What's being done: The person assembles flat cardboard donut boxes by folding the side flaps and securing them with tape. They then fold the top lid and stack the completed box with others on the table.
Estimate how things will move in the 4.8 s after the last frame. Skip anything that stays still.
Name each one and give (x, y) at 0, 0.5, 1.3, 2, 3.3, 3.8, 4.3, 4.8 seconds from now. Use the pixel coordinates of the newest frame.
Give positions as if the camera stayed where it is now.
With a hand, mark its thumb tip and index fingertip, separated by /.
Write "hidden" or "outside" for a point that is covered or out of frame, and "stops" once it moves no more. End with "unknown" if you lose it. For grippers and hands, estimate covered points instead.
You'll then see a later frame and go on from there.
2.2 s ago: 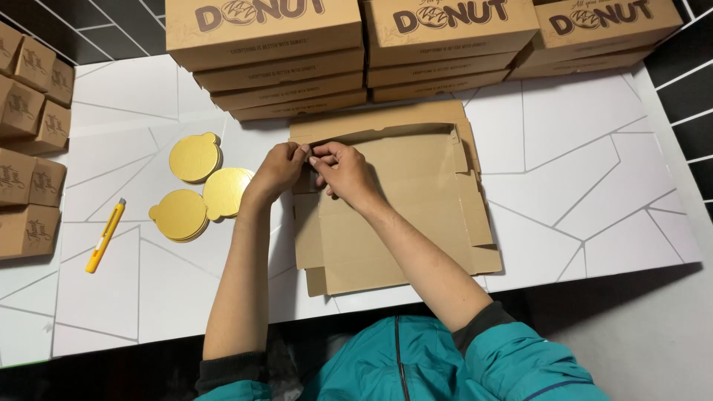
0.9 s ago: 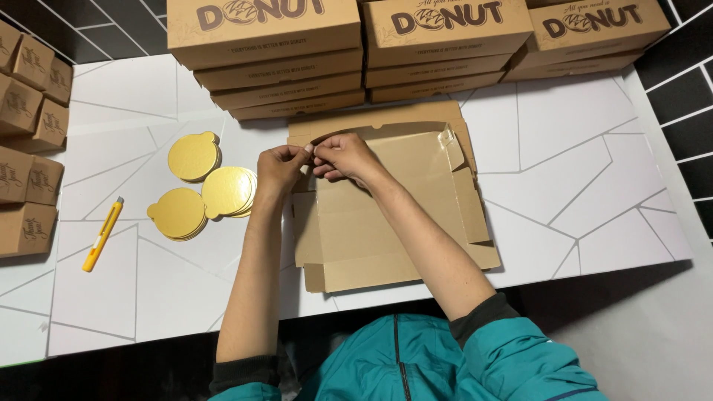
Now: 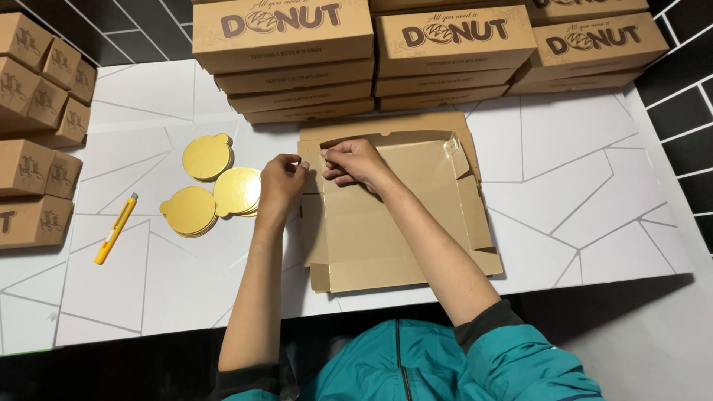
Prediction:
left hand: (303, 164)/(296, 161) (303, 158)/(305, 165) (311, 154)/(313, 158) (312, 156)/(315, 157) (308, 156)/(312, 152) (329, 178)/(306, 144) (468, 246)/(467, 209) (468, 245)/(466, 217)
right hand: (323, 156)/(324, 157) (323, 158)/(323, 160) (324, 155)/(322, 152) (324, 156)/(323, 151) (342, 179)/(334, 172) (468, 174)/(473, 158) (471, 180)/(467, 170) (473, 167)/(465, 161)

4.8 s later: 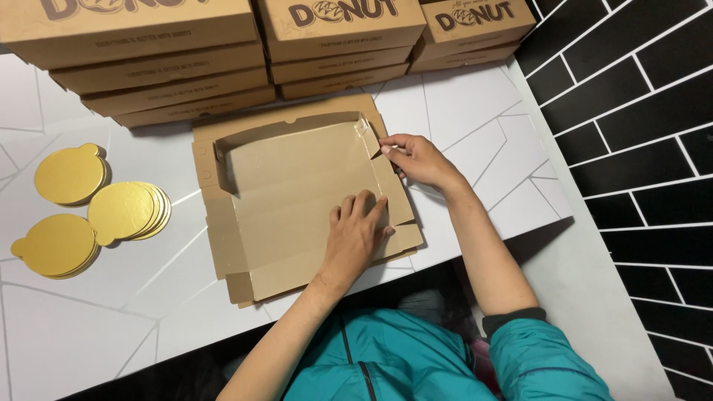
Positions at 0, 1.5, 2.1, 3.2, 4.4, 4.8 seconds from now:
left hand: (391, 228)/(386, 201) (377, 219)/(372, 195) (377, 212)/(369, 189) (365, 191)/(368, 187) (391, 198)/(380, 184) (390, 198)/(381, 184)
right hand: (385, 150)/(377, 144) (378, 136)/(375, 129) (380, 141)/(371, 125) (387, 172)/(380, 165) (389, 192)/(389, 187) (380, 190)/(386, 191)

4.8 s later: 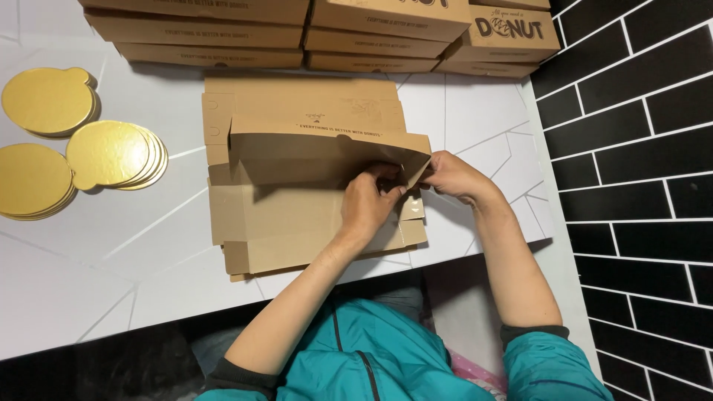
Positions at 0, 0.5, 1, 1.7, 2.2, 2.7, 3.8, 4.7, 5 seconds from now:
left hand: (403, 191)/(395, 175) (405, 189)/(397, 179) (401, 193)/(398, 181) (405, 187)/(399, 177) (401, 193)/(398, 178) (403, 195)/(398, 179) (403, 184)/(391, 188) (401, 191)/(380, 183) (408, 191)/(381, 185)
right hand: (396, 181)/(400, 183) (407, 184)/(411, 185) (399, 196)/(401, 190) (416, 181)/(409, 178) (411, 183)/(408, 179) (411, 184)/(411, 185) (401, 187)/(401, 179) (401, 201)/(400, 188) (405, 203)/(401, 193)

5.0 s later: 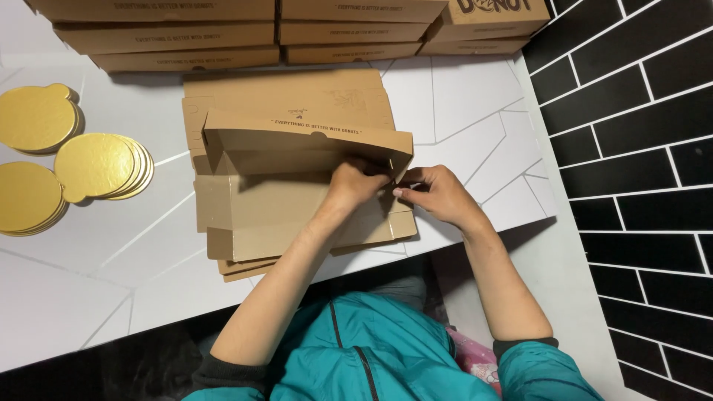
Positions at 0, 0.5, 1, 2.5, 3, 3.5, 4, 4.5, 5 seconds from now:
left hand: (395, 181)/(371, 177) (382, 176)/(383, 175) (393, 188)/(390, 176) (391, 166)/(386, 163) (398, 170)/(377, 164) (396, 177)/(384, 161) (395, 175)/(386, 163) (402, 176)/(389, 176) (384, 173)/(381, 166)
right hand: (393, 193)/(389, 184) (408, 176)/(406, 167) (404, 176)/(401, 181) (403, 166)/(402, 173) (396, 163)/(391, 168) (393, 163)/(390, 165) (393, 165)/(394, 166) (394, 165)/(398, 164) (391, 161)/(390, 163)

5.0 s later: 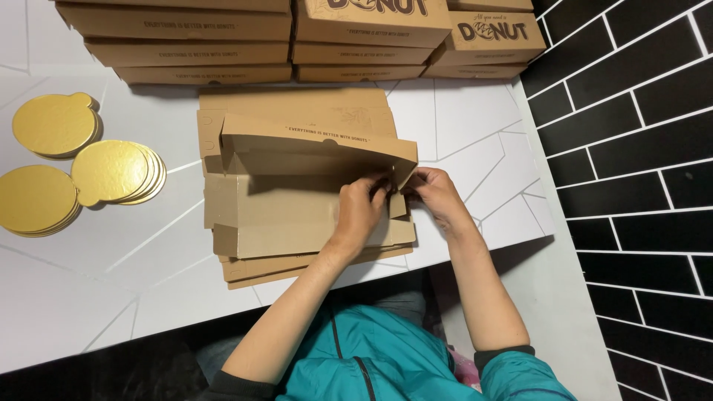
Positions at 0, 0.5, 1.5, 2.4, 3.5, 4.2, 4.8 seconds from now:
left hand: (388, 187)/(385, 181) (386, 190)/(383, 186) (375, 196)/(379, 190) (227, 179)/(207, 154) (213, 165)/(217, 175) (218, 185)/(204, 194) (209, 187)/(214, 191)
right hand: (395, 176)/(394, 179) (398, 186)/(398, 185) (402, 189)/(398, 187) (272, 193)/(263, 167) (248, 195)/(236, 159) (232, 199)/(241, 184) (236, 201)/(247, 209)

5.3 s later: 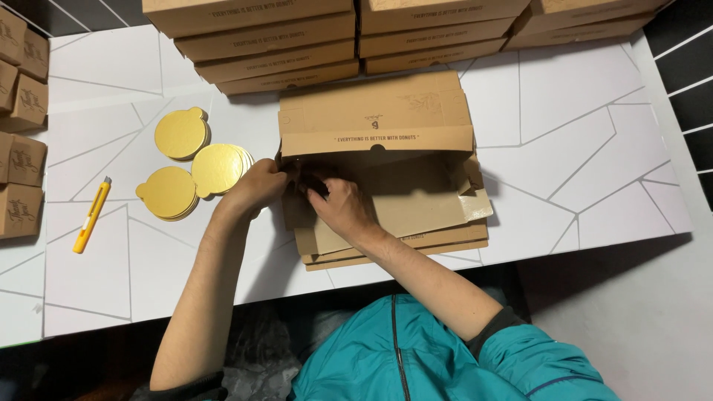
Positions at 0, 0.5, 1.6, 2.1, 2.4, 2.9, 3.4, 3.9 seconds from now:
left hand: (281, 185)/(284, 188) (292, 179)/(296, 181) (283, 194)/(271, 189) (287, 195)/(294, 199) (287, 191)/(297, 194) (282, 194)/(283, 170) (283, 198)/(292, 170) (294, 186)/(299, 194)
right hand: (308, 193)/(327, 205) (299, 180)/(312, 196) (311, 180)/(325, 181) (302, 191)/(305, 180) (300, 195)/(308, 175) (300, 188)/(305, 159) (312, 177)/(303, 162) (301, 178)/(305, 175)

